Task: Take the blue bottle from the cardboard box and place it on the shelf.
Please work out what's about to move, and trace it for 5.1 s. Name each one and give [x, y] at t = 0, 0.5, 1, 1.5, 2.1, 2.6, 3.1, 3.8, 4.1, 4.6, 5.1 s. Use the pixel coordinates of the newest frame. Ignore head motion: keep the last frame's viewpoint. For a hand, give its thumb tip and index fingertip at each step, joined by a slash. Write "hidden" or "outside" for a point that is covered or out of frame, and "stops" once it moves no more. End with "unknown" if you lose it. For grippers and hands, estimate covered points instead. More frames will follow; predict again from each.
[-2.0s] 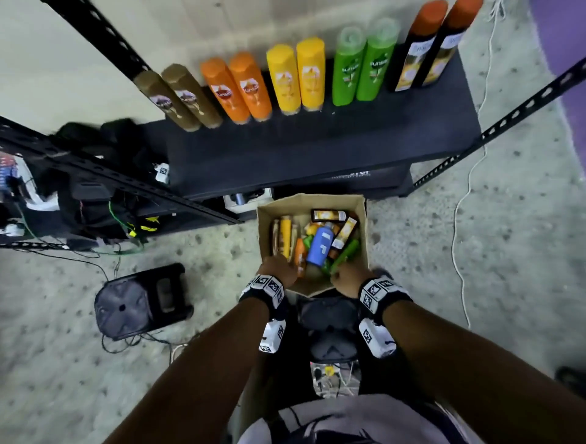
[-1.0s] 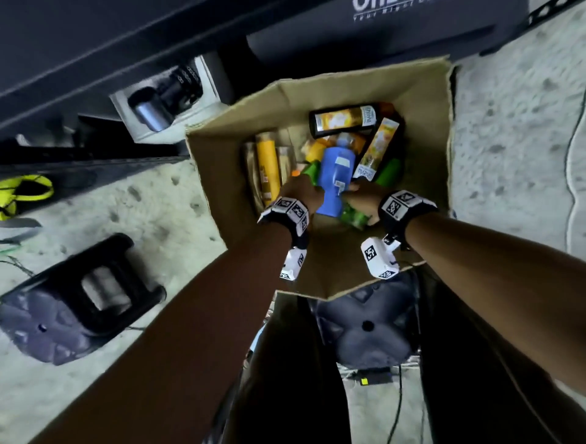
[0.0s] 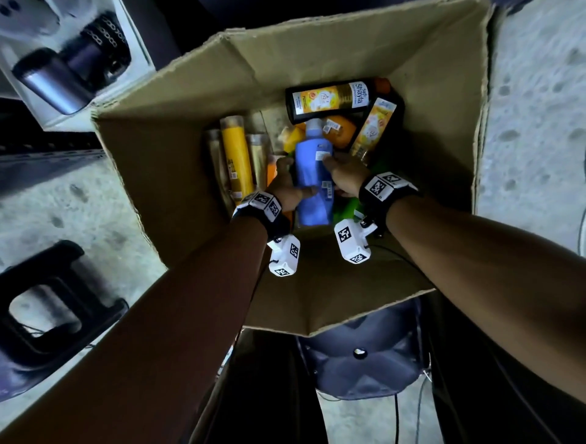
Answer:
blue pump bottle: [314, 177] [306, 184] [326, 212] [352, 301] hidden hidden hidden hidden hidden hidden hidden
left hand: [316, 190]/[293, 165] [305, 184]/[303, 174] [325, 196]/[317, 193] [353, 283]/[342, 263] unknown
right hand: [322, 155]/[325, 158] [312, 160]/[322, 167] [337, 185]/[335, 187] [381, 274]/[361, 252] unknown

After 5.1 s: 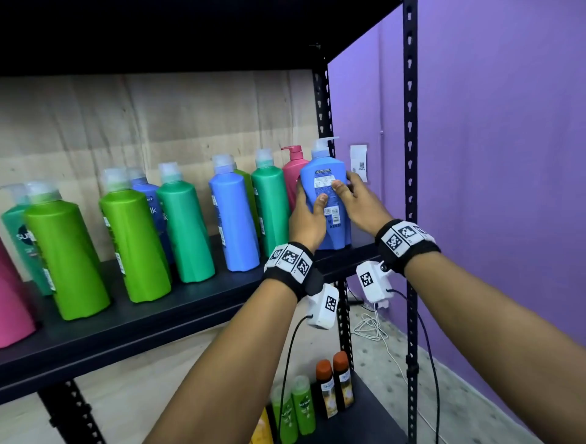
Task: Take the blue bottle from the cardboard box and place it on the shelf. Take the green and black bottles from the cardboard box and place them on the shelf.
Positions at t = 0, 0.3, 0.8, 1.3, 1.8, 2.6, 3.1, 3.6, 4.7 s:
left hand: [324, 193]/[311, 178] [320, 191]/[305, 179] [317, 201]/[299, 187] [321, 232]/[319, 224] [328, 302]/[326, 310] outside outside outside outside
right hand: [335, 180]/[336, 175] [327, 180]/[327, 178] [328, 188]/[333, 179] [344, 226]/[339, 220] [351, 297]/[351, 301] outside outside outside outside

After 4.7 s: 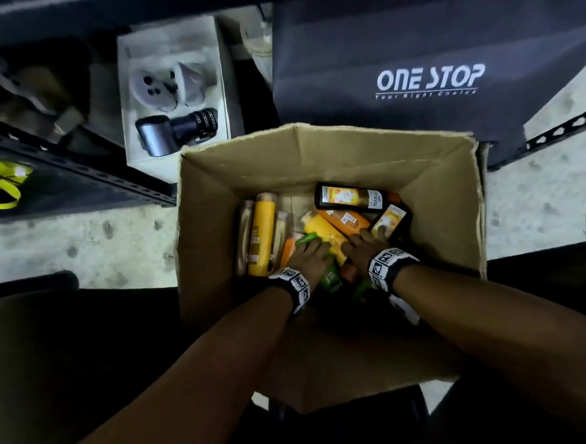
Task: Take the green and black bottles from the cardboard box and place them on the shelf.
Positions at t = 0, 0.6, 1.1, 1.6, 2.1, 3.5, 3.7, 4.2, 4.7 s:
green shampoo bottle: [322, 265] [328, 278] [317, 268] [330, 239] [310, 204] hidden hidden hidden hidden
black bottle with orange cap: [385, 226] [364, 222] [377, 207] [381, 200] [363, 198] hidden hidden hidden hidden
left hand: [323, 264]/[329, 253] [333, 264]/[338, 256] [315, 248]/[317, 236] [298, 257]/[305, 212] [312, 245]/[295, 200] unknown
right hand: [355, 271]/[347, 246] [343, 238]/[354, 210] [361, 223]/[370, 194] [361, 205]/[385, 177] [353, 177]/[398, 150] unknown

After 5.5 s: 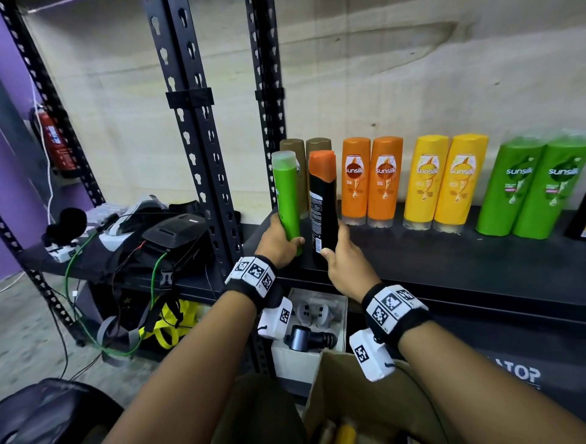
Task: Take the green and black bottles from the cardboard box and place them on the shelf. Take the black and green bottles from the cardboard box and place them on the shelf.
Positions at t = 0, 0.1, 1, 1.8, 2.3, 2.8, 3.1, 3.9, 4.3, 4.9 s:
black bottle with orange cap: [323, 207] [320, 204] [311, 198] [310, 203] stops
left hand: [301, 238]/[283, 219] [298, 234]/[281, 215] [293, 230]/[275, 212] [313, 254]/[314, 251] [374, 332]/[367, 341] [398, 436]/[382, 426] outside outside/[422, 439] outside outside
right hand: [326, 252]/[333, 219] [323, 250]/[329, 216] [311, 240]/[320, 210] [345, 273]/[340, 271] [411, 352]/[409, 364] outside outside outside outside outside

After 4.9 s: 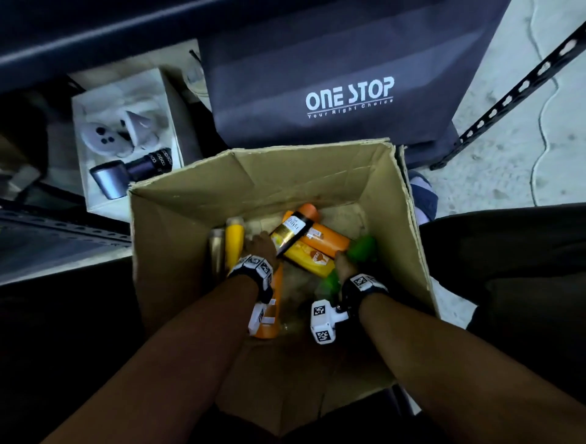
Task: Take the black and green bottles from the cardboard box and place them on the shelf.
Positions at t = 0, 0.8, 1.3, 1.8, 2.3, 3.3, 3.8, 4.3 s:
black bottle with orange cap: [289, 231] [283, 232] [288, 234] [287, 235] [288, 229] [276, 228] [261, 231] [218, 212]
green shampoo bottle: [346, 265] [304, 235] [315, 234] [306, 215] [321, 207] [325, 216] [310, 280] outside
left hand: [278, 261]/[263, 237] [286, 256]/[270, 238] [289, 258]/[269, 230] [284, 259]/[273, 228] [294, 252]/[279, 227] [287, 219]/[277, 210] [275, 212]/[261, 202] [237, 174]/[218, 165]
right hand: [336, 251]/[339, 262] [302, 234]/[302, 226] [319, 255]/[305, 230] [310, 234]/[314, 204] [312, 218]/[330, 195] [319, 212]/[339, 196] [310, 200]/[320, 201] [282, 185]/[285, 187]

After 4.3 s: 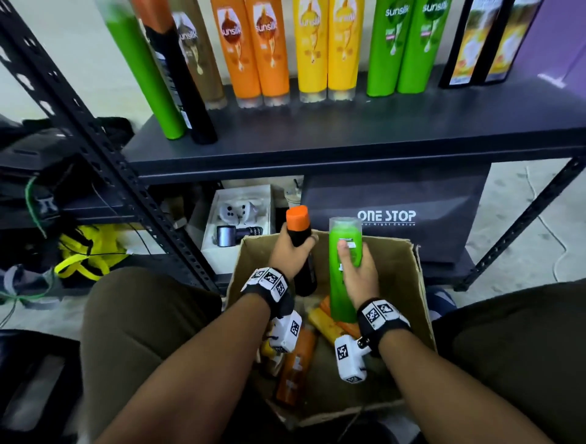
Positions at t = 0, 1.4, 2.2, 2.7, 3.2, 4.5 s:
black bottle with orange cap: [301, 251] [226, 94] [227, 93] [227, 95] [229, 86] [232, 83]
green shampoo bottle: [345, 269] [295, 84] [285, 92] [283, 92] [272, 82] [270, 74]
left hand: [314, 236]/[305, 230] [228, 44]/[215, 34] [229, 47]/[217, 51] [241, 109]/[219, 105] [242, 96]/[219, 92] [237, 127]/[212, 101]
right hand: [341, 243]/[341, 247] [275, 19]/[287, 7] [267, 68]/[286, 41] [271, 104]/[284, 66] [266, 94]/[278, 70] [272, 114]/[281, 91]

